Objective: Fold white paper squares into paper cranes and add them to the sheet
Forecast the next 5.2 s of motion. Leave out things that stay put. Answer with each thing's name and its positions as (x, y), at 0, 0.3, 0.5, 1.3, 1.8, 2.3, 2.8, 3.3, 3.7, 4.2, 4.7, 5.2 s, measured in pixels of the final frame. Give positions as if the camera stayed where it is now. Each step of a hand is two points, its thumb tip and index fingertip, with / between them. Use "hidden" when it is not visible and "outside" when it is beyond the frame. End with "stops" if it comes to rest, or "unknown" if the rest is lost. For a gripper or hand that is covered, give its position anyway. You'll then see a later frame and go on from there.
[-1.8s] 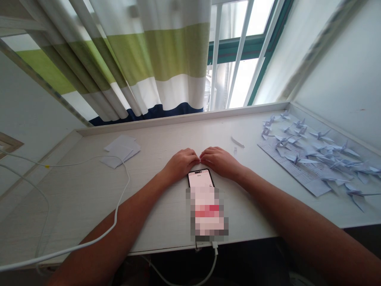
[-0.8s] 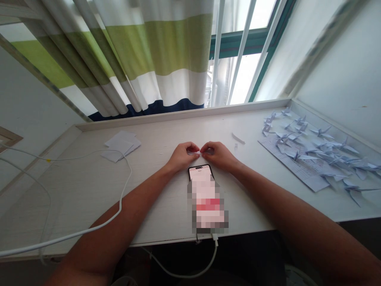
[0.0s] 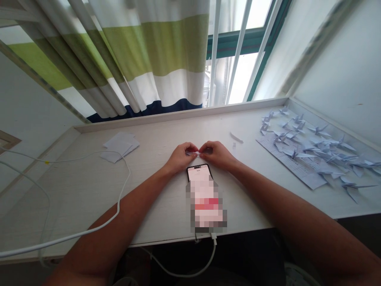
partly folded white paper crane: (197, 153) (197, 154) (197, 155) (197, 154) (198, 154) (196, 154) (195, 155) (194, 154) (194, 153) (194, 152) (194, 151) (194, 140)
left hand: (198, 155)/(198, 152) (196, 153)/(197, 152) (195, 152)/(196, 151) (197, 155)/(197, 152) (195, 155)/(196, 152) (191, 155)/(196, 154) (193, 157)/(199, 154) (193, 156)/(195, 157) (192, 153)/(194, 153) (193, 153)/(195, 149) (192, 153)/(193, 146) (192, 143)/(188, 145)
right hand: (201, 154)/(199, 153) (200, 154)/(199, 154) (201, 154)/(199, 154) (199, 154)/(198, 155) (202, 152)/(197, 153) (202, 158)/(195, 157) (199, 156)/(194, 157) (197, 154)/(196, 157) (197, 152)/(196, 153) (198, 153)/(195, 152) (197, 152)/(194, 150) (198, 141)/(199, 142)

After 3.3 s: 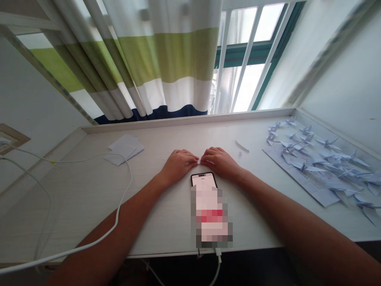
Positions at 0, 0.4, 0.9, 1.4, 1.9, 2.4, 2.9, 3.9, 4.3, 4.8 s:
partly folded white paper crane: (199, 161) (199, 160) (199, 159) (198, 158) (199, 147) (198, 149) (200, 148) stops
left hand: (198, 163)/(200, 164) (197, 160)/(198, 160) (197, 160)/(200, 156) (196, 160)/(198, 153) (198, 150)/(193, 152) (198, 148)/(198, 148) (202, 152)/(200, 148) stops
right hand: (202, 161)/(200, 164) (201, 159)/(201, 160) (202, 160)/(199, 158) (201, 159)/(198, 157) (204, 148)/(204, 149) (199, 150)/(200, 150) (202, 149)/(201, 150) (201, 148)/(203, 148) (200, 150)/(203, 149) (202, 148)/(207, 146)

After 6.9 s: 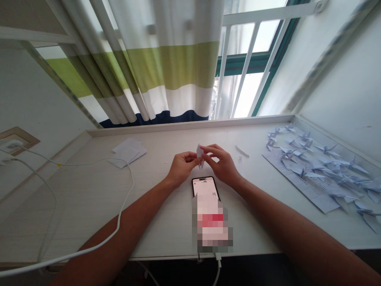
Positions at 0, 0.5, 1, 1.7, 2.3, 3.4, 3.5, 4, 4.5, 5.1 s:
left hand: (205, 158)/(203, 156) (205, 159)/(202, 156) (206, 161)/(201, 155) (202, 156)/(199, 153) (205, 158)/(199, 153) (202, 160)/(210, 154) (202, 160)/(211, 155) (199, 156)/(204, 148) (201, 157)/(198, 147) (203, 155)/(201, 152)
right hand: (202, 155)/(198, 147) (201, 156)/(201, 154) (201, 159)/(199, 157) (201, 160)/(205, 154) (202, 156)/(202, 157) (204, 153)/(204, 157) (205, 154)/(205, 155) (207, 152)/(203, 151) (206, 153)/(204, 154) (202, 155)/(207, 154)

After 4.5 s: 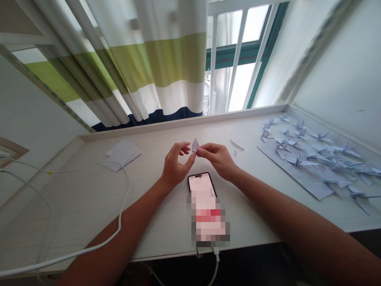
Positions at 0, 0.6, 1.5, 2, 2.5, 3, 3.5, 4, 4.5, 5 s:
left hand: (194, 154)/(191, 144) (196, 152)/(194, 149) (195, 152)/(195, 150) (196, 153)/(195, 148) (197, 155)/(195, 147) (198, 157)/(197, 156) (198, 155)/(191, 153) (192, 151)/(187, 149) (195, 151)/(193, 151) (195, 153)/(194, 151)

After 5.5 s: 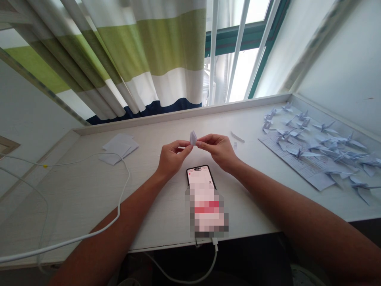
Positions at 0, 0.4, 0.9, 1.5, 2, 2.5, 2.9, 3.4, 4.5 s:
left hand: (193, 145)/(193, 145) (194, 147)/(190, 141) (197, 148)/(195, 148) (198, 149)/(196, 152) (198, 148)/(196, 152) (197, 147)/(195, 152) (192, 142)/(190, 146) (197, 146)/(196, 149) (194, 143)/(197, 148)
right hand: (196, 143)/(198, 142) (195, 145)/(198, 141) (193, 147)/(193, 144) (195, 145)/(192, 135) (197, 143)/(192, 136) (199, 142)/(195, 141) (193, 152)/(187, 153) (194, 146)/(196, 141) (192, 146)/(195, 148)

